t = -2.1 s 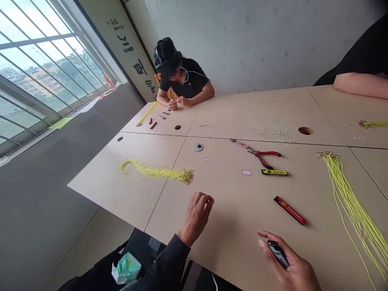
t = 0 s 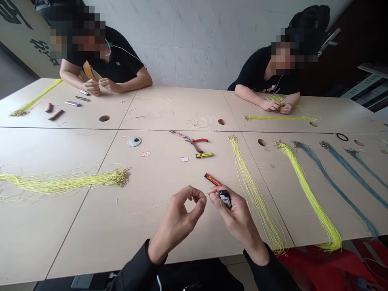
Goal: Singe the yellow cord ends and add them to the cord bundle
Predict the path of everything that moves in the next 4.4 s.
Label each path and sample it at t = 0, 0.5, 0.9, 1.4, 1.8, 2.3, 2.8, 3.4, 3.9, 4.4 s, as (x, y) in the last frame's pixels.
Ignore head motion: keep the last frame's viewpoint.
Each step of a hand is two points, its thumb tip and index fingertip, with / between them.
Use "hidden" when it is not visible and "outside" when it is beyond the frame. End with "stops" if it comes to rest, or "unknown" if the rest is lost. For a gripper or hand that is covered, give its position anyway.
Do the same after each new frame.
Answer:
black and white lighter: (225, 199) (221, 200) (221, 202) (222, 204) (221, 204) (223, 202) (221, 203) (221, 206) (222, 207) (215, 208)
left hand: (205, 198)/(204, 204) (204, 197)/(204, 203) (203, 193)/(207, 189) (209, 198)/(205, 199) (208, 194)/(207, 201) (202, 191)/(203, 197) (206, 195)/(208, 198) (208, 199)/(207, 203) (208, 199)/(206, 205) (211, 204)/(211, 210)
right hand: (211, 197)/(211, 198) (208, 197)/(207, 200) (208, 200)/(207, 203) (210, 201)/(210, 206) (209, 201)/(207, 207) (210, 197)/(207, 207) (208, 198)/(208, 211) (207, 202)/(207, 208) (212, 202)/(209, 210) (215, 198)/(220, 217)

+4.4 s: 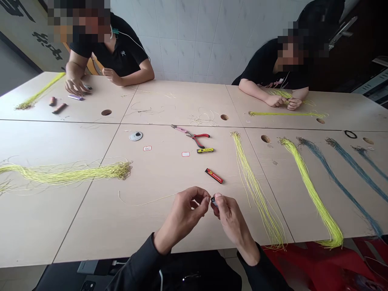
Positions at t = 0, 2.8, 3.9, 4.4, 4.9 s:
black and white lighter: (214, 201) hidden (220, 156) stops
left hand: (210, 197)/(210, 203) (120, 178)/(122, 176) (116, 184)/(120, 184) (119, 181)/(121, 183) (121, 178)/(122, 181)

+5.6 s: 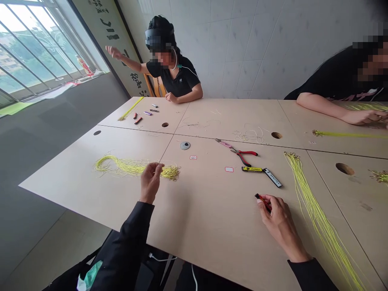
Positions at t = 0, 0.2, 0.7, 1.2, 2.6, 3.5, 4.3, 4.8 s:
red lighter: (263, 202) (269, 196) (271, 201) (265, 185) (256, 185) (252, 189) (335, 262) (331, 261)
yellow cord: (136, 167) (126, 164) (206, 189) (208, 184) (208, 184) (210, 184) (272, 195) (302, 212)
left hand: (161, 164)/(161, 166) (152, 151)/(152, 151) (249, 192)/(248, 190) (250, 184)/(248, 189) (247, 186)/(247, 188) (247, 187)/(245, 189) (244, 152)/(242, 155) (282, 148)/(282, 151)
right hand: (259, 200)/(260, 198) (266, 197)/(266, 196) (258, 198)/(251, 196) (254, 182)/(252, 187) (248, 184)/(250, 190) (255, 182)/(252, 197) (316, 251)/(304, 263) unknown

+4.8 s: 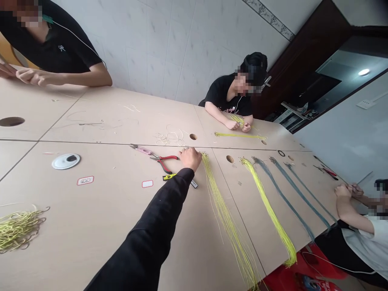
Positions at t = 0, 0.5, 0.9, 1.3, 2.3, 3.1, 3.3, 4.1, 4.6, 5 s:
black and white lighter: (194, 184) (194, 184) (194, 184) (182, 171) stops
red lighter: (232, 261) (230, 257) (208, 199) (193, 174) (183, 198) (184, 196) (184, 197) (184, 195) stops
left hand: (197, 154)/(197, 155) (187, 161)/(192, 160) (150, 182)/(158, 173) (166, 181)/(168, 177) outside (3, 274)/(19, 263) (11, 267)/(21, 264) outside/(11, 262) (8, 263)/(13, 266) (15, 261)/(20, 263)

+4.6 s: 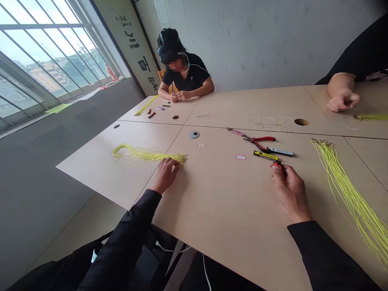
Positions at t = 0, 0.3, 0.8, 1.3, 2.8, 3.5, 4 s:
yellow cord: hidden hidden hidden (199, 160) (213, 165) stops
left hand: (179, 165)/(179, 168) (180, 166)/(181, 168) (178, 160)/(179, 162) (236, 156)/(238, 156) (256, 169)/(256, 173) stops
right hand: (273, 166)/(271, 170) (273, 166)/(271, 170) (273, 166)/(271, 169) (273, 165)/(270, 172) (262, 166)/(261, 171) (262, 167)/(261, 171) (262, 168)/(264, 174)

